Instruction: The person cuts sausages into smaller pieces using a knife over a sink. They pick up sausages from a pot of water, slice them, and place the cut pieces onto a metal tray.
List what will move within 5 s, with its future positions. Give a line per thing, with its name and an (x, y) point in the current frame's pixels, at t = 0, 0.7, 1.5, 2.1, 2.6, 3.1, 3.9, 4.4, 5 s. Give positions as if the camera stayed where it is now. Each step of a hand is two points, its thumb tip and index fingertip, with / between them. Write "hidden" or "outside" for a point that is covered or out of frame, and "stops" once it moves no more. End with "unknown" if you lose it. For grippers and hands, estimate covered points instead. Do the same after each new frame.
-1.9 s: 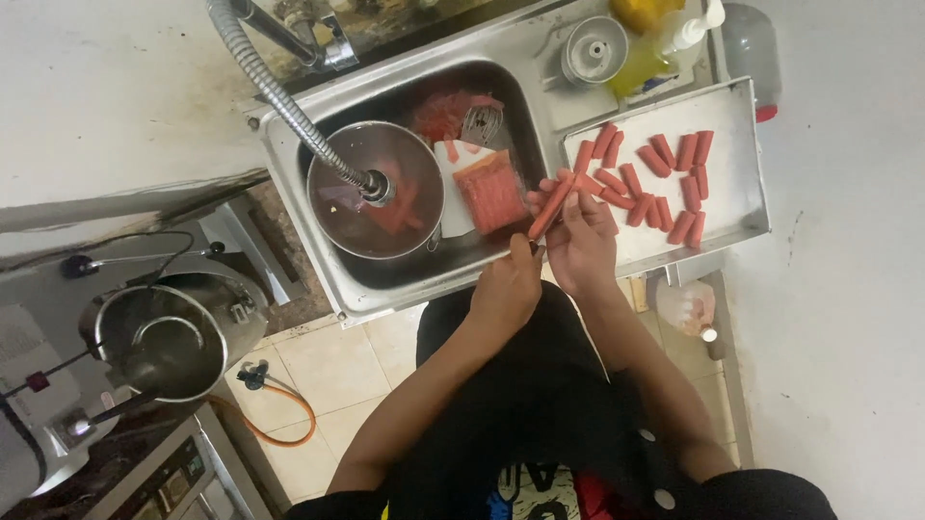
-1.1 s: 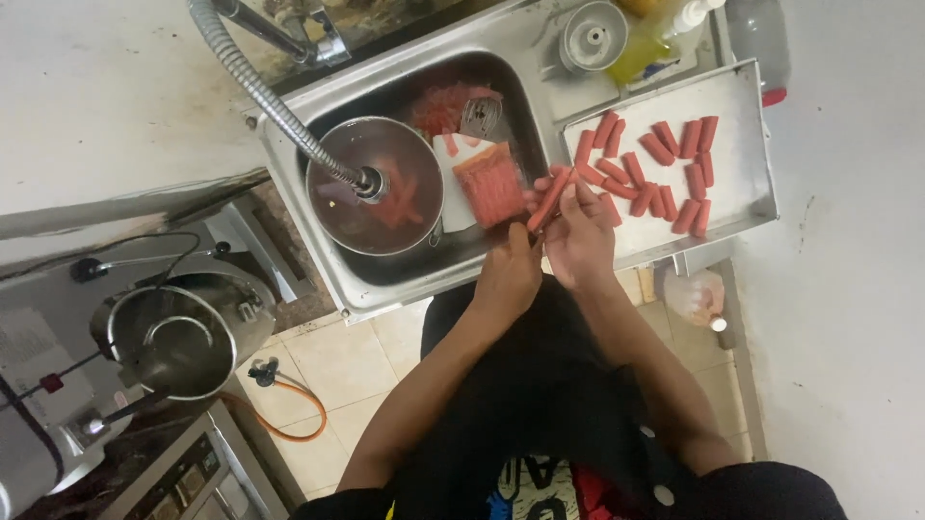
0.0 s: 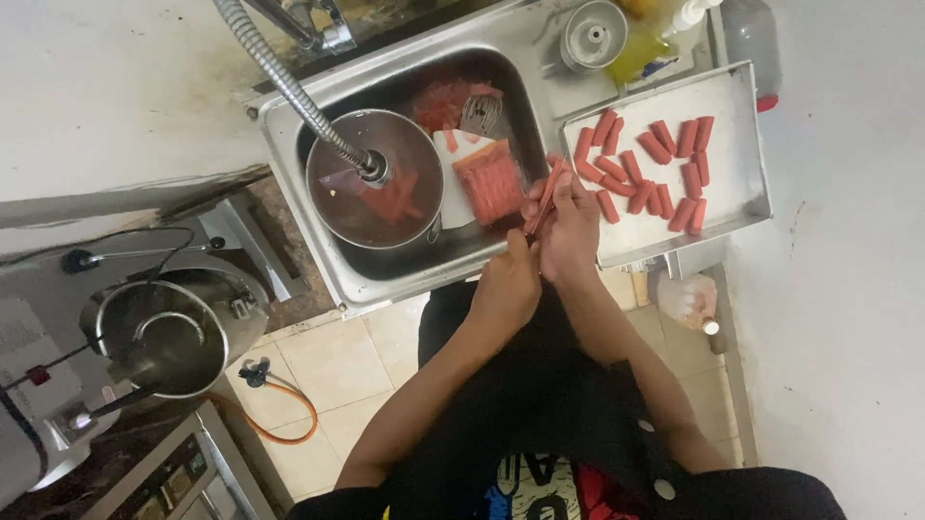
black-handled knife: (538, 228) (534, 231) (537, 229) (541, 227) (543, 230) (569, 200) (657, 184) (677, 154) (621, 158)
red sausage: (545, 196) (559, 178) (568, 185) (573, 187) (577, 193) (593, 209) (649, 221) (662, 232) (682, 114)
left hand: (533, 246)/(528, 254) (537, 246)/(523, 245) (534, 241)/(527, 241) (536, 241)/(528, 240) (544, 247)/(534, 246) (592, 235)/(577, 218) (673, 210)/(663, 202) (686, 201)/(672, 210) (638, 178)/(615, 188)
right hand: (566, 174)/(549, 156) (582, 165)/(549, 153) (578, 174)/(556, 174) (584, 176)/(560, 171) (595, 182)/(572, 168) (588, 223)/(585, 206) (673, 215)/(665, 209) (688, 204)/(658, 215) (694, 129)/(689, 109)

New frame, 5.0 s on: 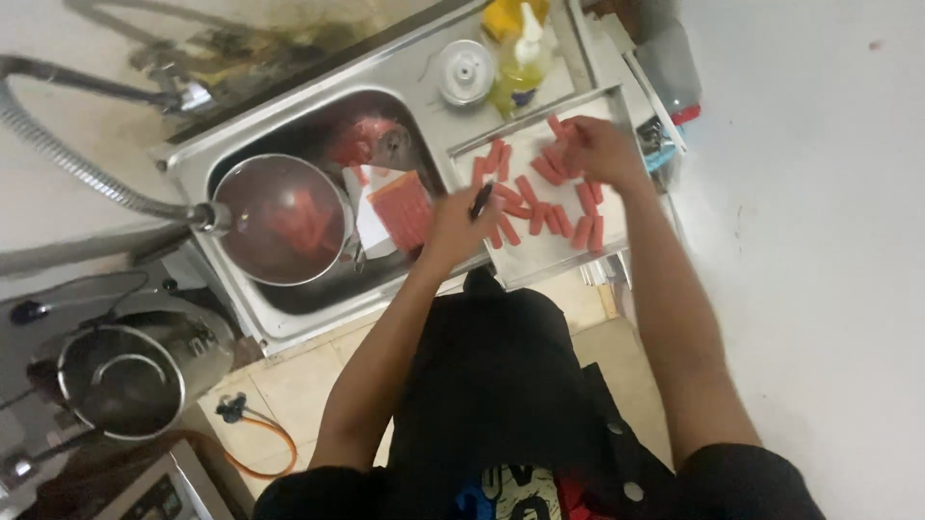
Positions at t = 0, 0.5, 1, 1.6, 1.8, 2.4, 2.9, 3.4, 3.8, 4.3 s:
black-handled knife: (488, 185) (301, 311) (208, 390) (276, 257) (282, 254) (272, 249) (265, 244) (285, 242) (270, 255) (247, 251)
red sausage: hidden hidden hidden (271, 244) (281, 240) (266, 239) (273, 238) (278, 239) (276, 245) (259, 270)
left hand: (505, 203)/(490, 213) (321, 340)/(319, 327) (219, 389)/(223, 378) (274, 293)/(267, 273) (280, 292)/(271, 267) (268, 291)/(265, 262) (262, 287)/(262, 260) (279, 282)/(276, 249) (266, 280)/(269, 263) (260, 277)/(253, 270)
right hand: (567, 151)/(566, 131) (356, 243)/(359, 231) (331, 202)/(325, 197) (263, 245)/(271, 251) (278, 240)/(279, 241) (259, 238)/(265, 250) (270, 235)/(276, 247) (274, 236)/(278, 249) (263, 240)/(276, 239) (255, 274)/(258, 269)

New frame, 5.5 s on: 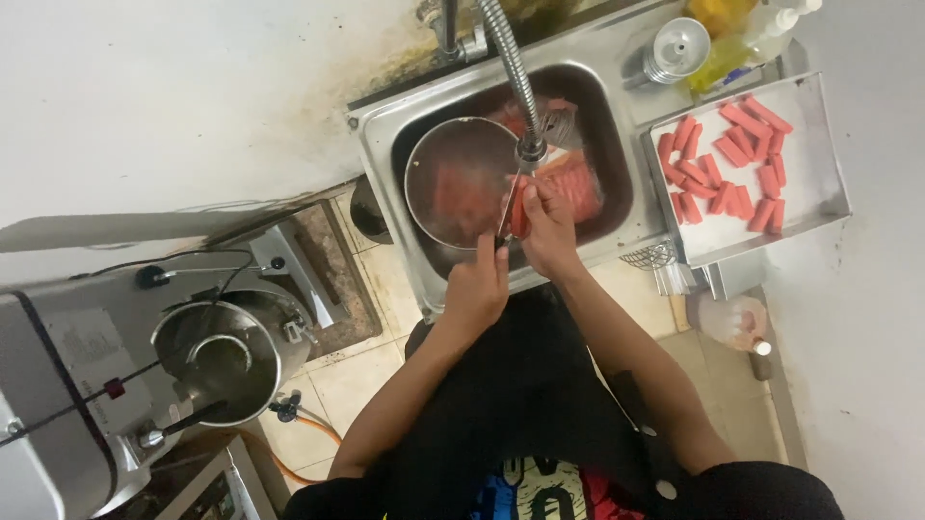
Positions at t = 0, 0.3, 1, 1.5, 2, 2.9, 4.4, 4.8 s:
black-handled knife: (506, 214) (503, 213) (518, 236) (534, 229) (529, 233) (532, 231) (539, 239) (541, 244)
red sausage: (520, 207) (518, 208) (526, 212) (539, 216) (536, 210) (539, 210) (554, 194) (559, 197)
left hand: (503, 252)/(496, 231) (501, 250)/(495, 233) (513, 267)/(504, 251) (523, 266)/(517, 247) (523, 262)/(515, 251) (530, 250)/(519, 245) (529, 275)/(517, 275) (529, 281)/(519, 286)
right hand: (532, 186)/(513, 180) (526, 190)/(509, 183) (544, 203)/(521, 189) (557, 204)/(530, 193) (556, 201)/(529, 191) (556, 200)/(530, 190) (580, 177)/(550, 174) (586, 177)/(553, 175)

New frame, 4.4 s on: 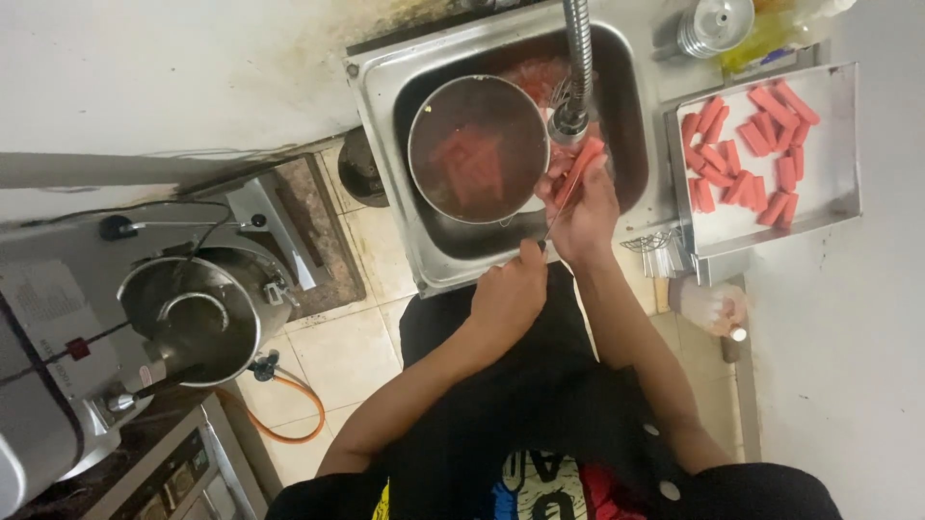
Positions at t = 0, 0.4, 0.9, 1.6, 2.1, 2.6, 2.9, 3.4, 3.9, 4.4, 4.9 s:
black-handled knife: (555, 220) (556, 225) (558, 224) (552, 224) (601, 185) (673, 178) (687, 171) (675, 155) (707, 166) (797, 149) (745, 131)
red sausage: (577, 172) (581, 175) (584, 175) (587, 168) (605, 209) (647, 228) (657, 216) (677, 200) (712, 216) (755, 211) (733, 196)
left hand: (541, 257)/(527, 256) (541, 264)/(529, 267) (542, 263)/(530, 270) (540, 251)/(526, 251) (605, 236)/(584, 201) (660, 242)/(649, 234) (674, 209)/(655, 226) (691, 196)/(679, 197) (719, 198)/(706, 188) (797, 202)/(782, 185) (748, 184)/(743, 184)
right hand: (608, 156)/(574, 149) (613, 156)/(577, 151) (615, 154)/(574, 160) (597, 148)/(579, 154) (627, 199)/(590, 200) (660, 234)/(656, 203) (679, 224)/(687, 187) (721, 190)/(730, 166) (750, 203)/(749, 175) (800, 202)/(805, 181) (780, 186)/(791, 159)

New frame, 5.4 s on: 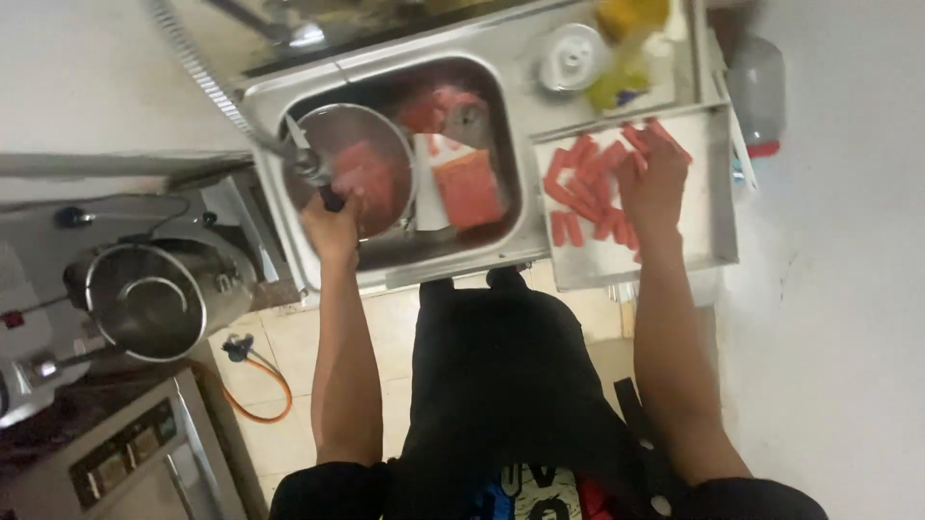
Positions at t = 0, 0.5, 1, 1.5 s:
black-handled knife: (312, 166) (293, 186) (268, 215) (309, 196)
red sausage: (630, 168) (600, 158) stops
left hand: (359, 188)/(351, 197) (307, 213)/(307, 213) (282, 230)/(289, 242) (309, 233)/(306, 208)
right hand: (626, 150)/(633, 127) (355, 169)/(372, 155) (357, 193)/(374, 188) (355, 166)/(350, 167)

